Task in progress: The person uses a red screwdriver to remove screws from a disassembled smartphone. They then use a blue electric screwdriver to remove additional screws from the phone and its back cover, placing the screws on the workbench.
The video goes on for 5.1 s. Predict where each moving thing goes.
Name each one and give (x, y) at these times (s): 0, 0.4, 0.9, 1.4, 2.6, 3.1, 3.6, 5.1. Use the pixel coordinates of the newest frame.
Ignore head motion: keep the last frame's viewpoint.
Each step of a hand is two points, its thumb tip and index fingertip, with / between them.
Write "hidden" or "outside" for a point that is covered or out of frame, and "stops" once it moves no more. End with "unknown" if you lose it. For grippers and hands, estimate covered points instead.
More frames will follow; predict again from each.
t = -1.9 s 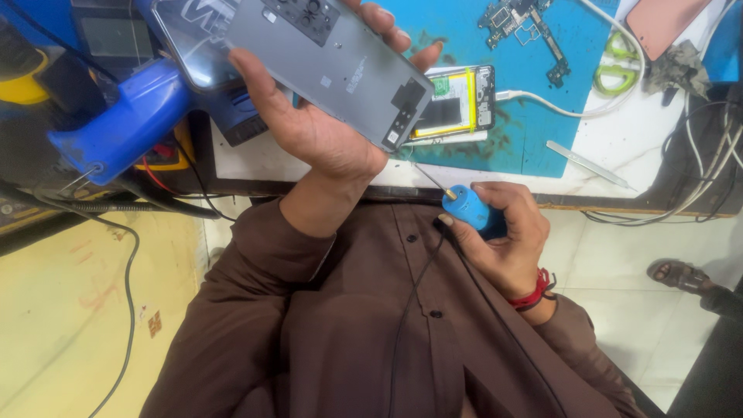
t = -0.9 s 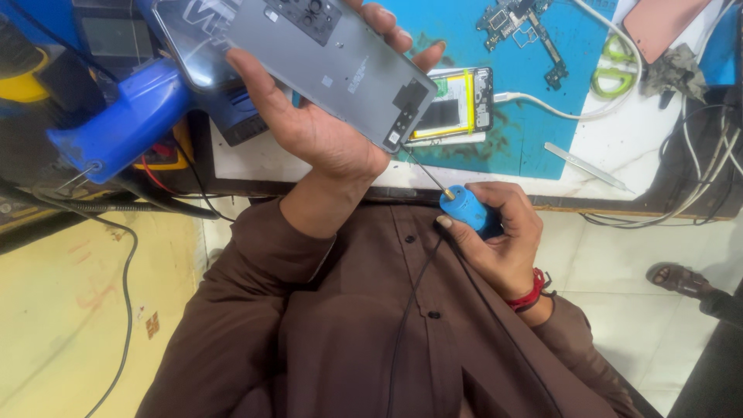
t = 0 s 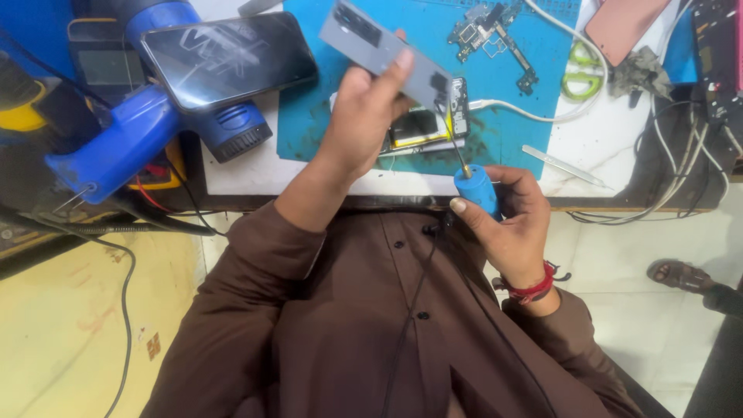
phone back cover: (387, 55) (415, 63) (415, 63) (415, 63) (428, 72) (424, 78) (411, 111) (369, 88)
blue electric screwdriver: (478, 193) (491, 208) (495, 241) (566, 194) (517, 183) (513, 182) (468, 170) (434, 199)
left hand: (394, 53)/(407, 32) (410, 194)/(407, 154) (397, 227)/(397, 220) (289, 202)/(280, 208) (409, 86)/(420, 30) (416, 81)/(407, 53) (363, 53)/(441, 49) (272, 66)/(389, 27)
right hand: (457, 203)/(481, 176) (468, 223)/(491, 191) (479, 264)/(489, 225) (538, 202)/(566, 180) (494, 193)/(530, 167) (490, 194)/(527, 166) (447, 181)/(480, 155) (415, 212)/(442, 181)

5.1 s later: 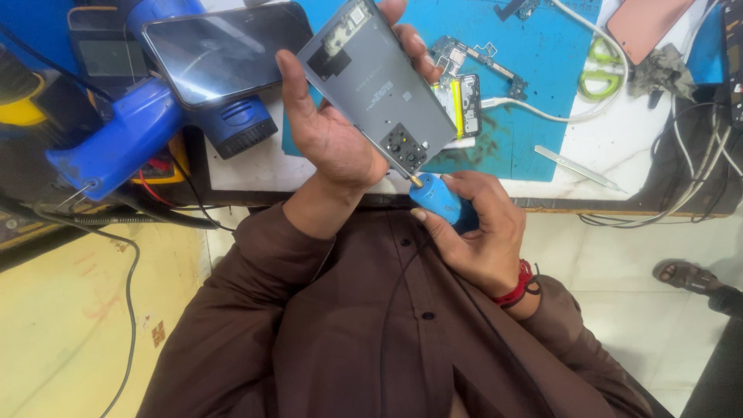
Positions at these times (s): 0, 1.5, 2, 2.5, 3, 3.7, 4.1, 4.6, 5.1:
phone back cover: (377, 87) (321, 69) (315, 68) (312, 67) (314, 66) (314, 65) (314, 63) (305, 67) (303, 70)
blue electric screwdriver: (440, 200) (472, 191) (460, 197) (454, 202) (455, 202) (453, 201) (449, 206) (454, 204) (456, 205)
left hand: (275, 61)/(398, 21) (256, 70)/(362, 36) (241, 71)/(351, 32) (235, 73)/(347, 32) (234, 70)/(348, 28) (232, 68)/(349, 31) (235, 70)/(347, 31) (229, 81)/(347, 31) (230, 88)/(343, 35)
right hand: (420, 212)/(449, 182) (449, 196)/(486, 172) (437, 202)/(471, 180) (432, 209)/(465, 184) (432, 210)/(463, 184) (430, 212)/(458, 184) (428, 216)/(457, 187) (434, 211)/(464, 187) (438, 209)/(469, 186)

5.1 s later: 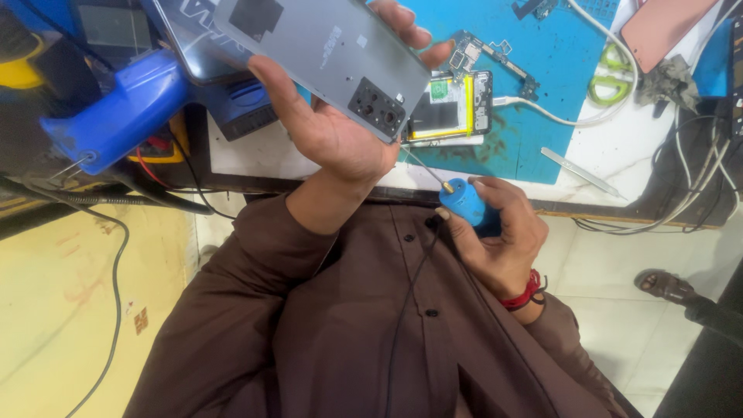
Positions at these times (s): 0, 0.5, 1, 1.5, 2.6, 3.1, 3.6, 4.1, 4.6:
phone back cover: (329, 52) (327, 55) (326, 53) (346, 46) (357, 55) (356, 58) (313, 74) (310, 100) (305, 87)
blue electric screwdriver: (466, 203) (476, 201) (472, 203) (469, 204) (459, 208) (454, 207) (610, 89) (657, 93) (657, 93)
phone inner frame plate: (492, 56) (492, 56) (492, 56) (492, 56) (492, 56) (492, 56) (492, 56) (489, 36) outside
left hand: (246, 67)/(370, 19) (254, 76)/(377, 25) (250, 73)/(379, 27) (263, 46)/(394, 22) (269, 55)/(406, 24) (258, 73)/(404, 27) (245, 81)/(358, 35) (243, 108)/(352, 71) (233, 100)/(343, 55)
right hand: (446, 207)/(480, 185) (454, 199)/(491, 181) (451, 204)/(486, 189) (453, 208)/(483, 190) (437, 219)/(468, 193) (431, 218)/(462, 190) (585, 98)/(624, 77) (516, 65)/(526, 50) (552, 24)/(561, 25)

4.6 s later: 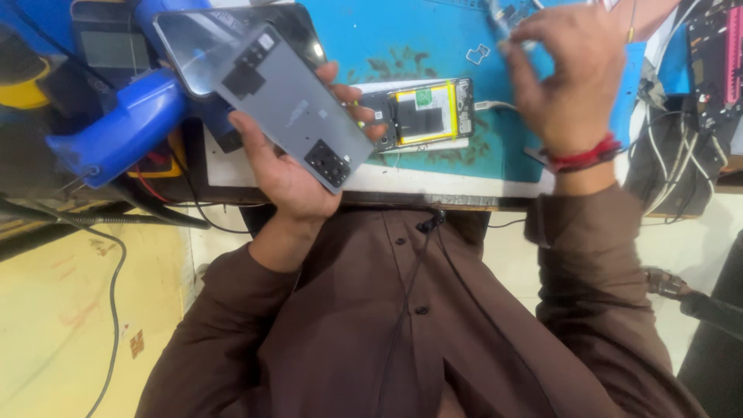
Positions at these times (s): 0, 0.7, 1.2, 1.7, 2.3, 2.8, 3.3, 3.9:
phone back cover: (295, 108) (428, 54) (407, 44) stops
disassembled smartphone with yellow-edged battery: (412, 115) (423, 129) (416, 125) (410, 131) (414, 139) (381, 109) (355, 91) (340, 89)
white charging cable: (499, 104) (499, 104) (499, 104) (499, 104) (576, 90) (536, 121) (532, 109) (551, 96)
phone inner frame plate: (505, 21) (487, 9) stops
left hand: (228, 122)/(329, 78) (439, 107)/(421, 11) (394, 181)/(389, 152) (375, 186)/(380, 174) (380, 184)/(388, 177) (389, 101)/(413, 61) (377, 85)/(387, 40) (365, 83)/(372, 39)
right hand: (521, 44)/(528, 45) (470, 137)/(487, 124) (419, 160)/(429, 90) (417, 165)/(427, 101) (422, 170)/(446, 122) (398, 162)/(446, 117) (424, 156)/(433, 139) (470, 138)/(482, 115)

